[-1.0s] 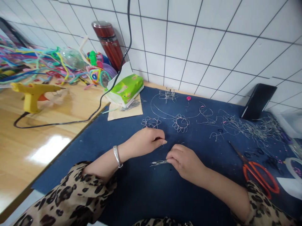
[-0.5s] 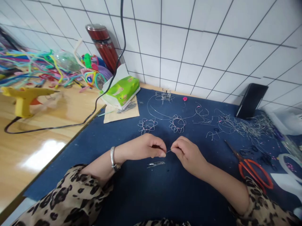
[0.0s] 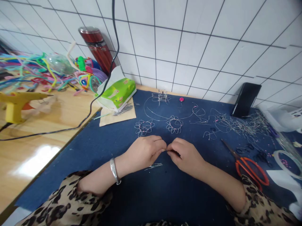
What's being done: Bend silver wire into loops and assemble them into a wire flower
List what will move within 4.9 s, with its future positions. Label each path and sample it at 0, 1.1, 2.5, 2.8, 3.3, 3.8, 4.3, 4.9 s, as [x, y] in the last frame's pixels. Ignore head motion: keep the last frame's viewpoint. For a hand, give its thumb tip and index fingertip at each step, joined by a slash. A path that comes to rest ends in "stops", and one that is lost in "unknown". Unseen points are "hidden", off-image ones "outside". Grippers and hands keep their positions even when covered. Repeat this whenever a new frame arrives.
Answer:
short silver wire piece: [166, 150] [170, 146] [168, 146] [170, 145] [169, 146] [172, 142] [172, 142] [170, 145]
left hand: [162, 149]/[164, 151] [163, 148]/[166, 148] [162, 145]/[168, 147] [166, 146]/[168, 147] [164, 147]/[169, 149] [170, 144]/[171, 147] [170, 143]/[172, 145] [169, 144]/[167, 145]
right hand: [170, 152]/[167, 152] [172, 147]/[168, 150] [173, 148]/[170, 151] [175, 148]/[172, 151] [174, 147]/[170, 150] [176, 144]/[173, 147] [176, 142]/[174, 145] [172, 147]/[173, 147]

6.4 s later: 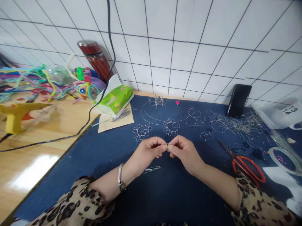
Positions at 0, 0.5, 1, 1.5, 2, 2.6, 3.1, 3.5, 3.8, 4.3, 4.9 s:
short silver wire piece: [168, 145] [168, 145] [166, 147] [150, 146] hidden hidden hidden hidden hidden hidden hidden
short silver wire piece: hidden hidden hidden hidden [156, 168] [157, 160] [160, 157] [162, 152] [163, 151] [167, 147] [168, 146]
left hand: [168, 146]/[167, 148] [168, 146]/[167, 150] [166, 146]/[165, 152] [148, 145]/[147, 151] [150, 146]/[149, 148] [156, 151]/[157, 155] [158, 159]/[161, 161] [158, 152]/[159, 154] [160, 152]/[161, 154] [165, 148]/[166, 150] [168, 150]/[167, 150]
right hand: [169, 147]/[171, 148] [170, 146]/[172, 148] [168, 150]/[169, 150] [161, 164]/[159, 164] [160, 166]/[162, 169] [166, 155]/[165, 160] [167, 154]/[165, 158] [167, 152]/[164, 152] [170, 151]/[166, 153] [172, 145]/[169, 148] [170, 146]/[170, 148]

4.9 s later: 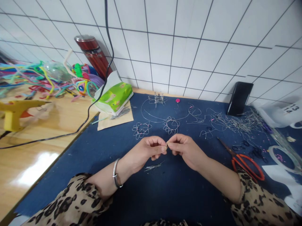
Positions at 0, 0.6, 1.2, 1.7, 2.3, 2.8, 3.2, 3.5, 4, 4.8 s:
short silver wire piece: [167, 144] [166, 144] [167, 145] [168, 145] [167, 146] [167, 147] [166, 146] [165, 146] [152, 146] hidden
left hand: [167, 148]/[166, 148] [166, 144]/[166, 147] [167, 144]/[166, 147] [167, 145]/[167, 149] [166, 146]/[166, 148] [166, 145]/[166, 148] [166, 148]/[164, 149] [165, 148]/[164, 149] [149, 146]/[149, 149] [155, 148]/[155, 151]
right hand: [170, 144]/[170, 146] [167, 146]/[169, 146] [170, 143]/[170, 146] [170, 142]/[172, 145] [170, 144]/[171, 148] [170, 145]/[171, 149] [168, 147]/[170, 151] [168, 146]/[169, 150] [159, 168]/[159, 165] [165, 152]/[166, 156]

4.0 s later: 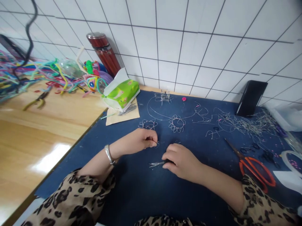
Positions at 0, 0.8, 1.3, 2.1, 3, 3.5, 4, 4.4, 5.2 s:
short silver wire piece: hidden [163, 153] [166, 152] [168, 149] [172, 139] [172, 142] stops
left hand: [155, 143]/[155, 146] [161, 145]/[160, 148] [163, 153]/[165, 156] [164, 150]/[167, 153] [173, 141]/[172, 144] [172, 145]/[172, 147] [171, 143]/[169, 145] [173, 140]/[171, 145] [172, 143]/[171, 147]
right hand: [164, 166]/[164, 162] [171, 150]/[171, 154] [169, 153]/[169, 155] [175, 149]/[173, 155] [176, 140]/[175, 142] [175, 143]/[175, 144] [173, 145]/[175, 146] [174, 142]/[176, 143] [175, 143]/[176, 144]

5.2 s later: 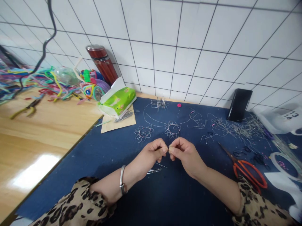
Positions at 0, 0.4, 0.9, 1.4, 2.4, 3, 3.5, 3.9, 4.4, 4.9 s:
short silver wire piece: [168, 148] [168, 148] [170, 149] [167, 151] [168, 149] [169, 149] [169, 149] [169, 148] [168, 150] [152, 153]
left hand: [168, 149]/[167, 153] [168, 148]/[166, 153] [168, 148]/[170, 155] [167, 153]/[167, 156] [168, 152]/[167, 156] [167, 151]/[166, 157] [166, 150]/[167, 156] [167, 147]/[169, 152] [166, 153]/[167, 158] [149, 153]/[147, 157]
right hand: [170, 149]/[172, 150] [170, 149]/[172, 151] [173, 148]/[174, 150] [170, 152]/[169, 153] [172, 150]/[170, 151] [173, 150]/[170, 151] [172, 148]/[171, 149] [173, 147]/[172, 148] [170, 148]/[169, 150] [166, 167]/[168, 169]

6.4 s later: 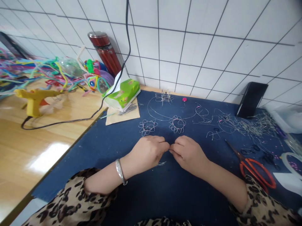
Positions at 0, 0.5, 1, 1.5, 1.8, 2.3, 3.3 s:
short silver wire piece: [169, 149] [172, 145] [172, 144] [171, 150] [171, 148] [172, 143] [173, 143]
left hand: [163, 148]/[166, 152] [166, 146]/[169, 150] [168, 145]/[171, 147] [164, 147]/[169, 151] [166, 145]/[170, 149] [170, 141]/[169, 144] [173, 145]/[171, 147]
right hand: [173, 150]/[172, 151] [178, 147]/[174, 148] [177, 145]/[173, 146] [176, 152]/[173, 153] [176, 150]/[174, 151] [175, 145]/[174, 146] [175, 142]/[174, 143]

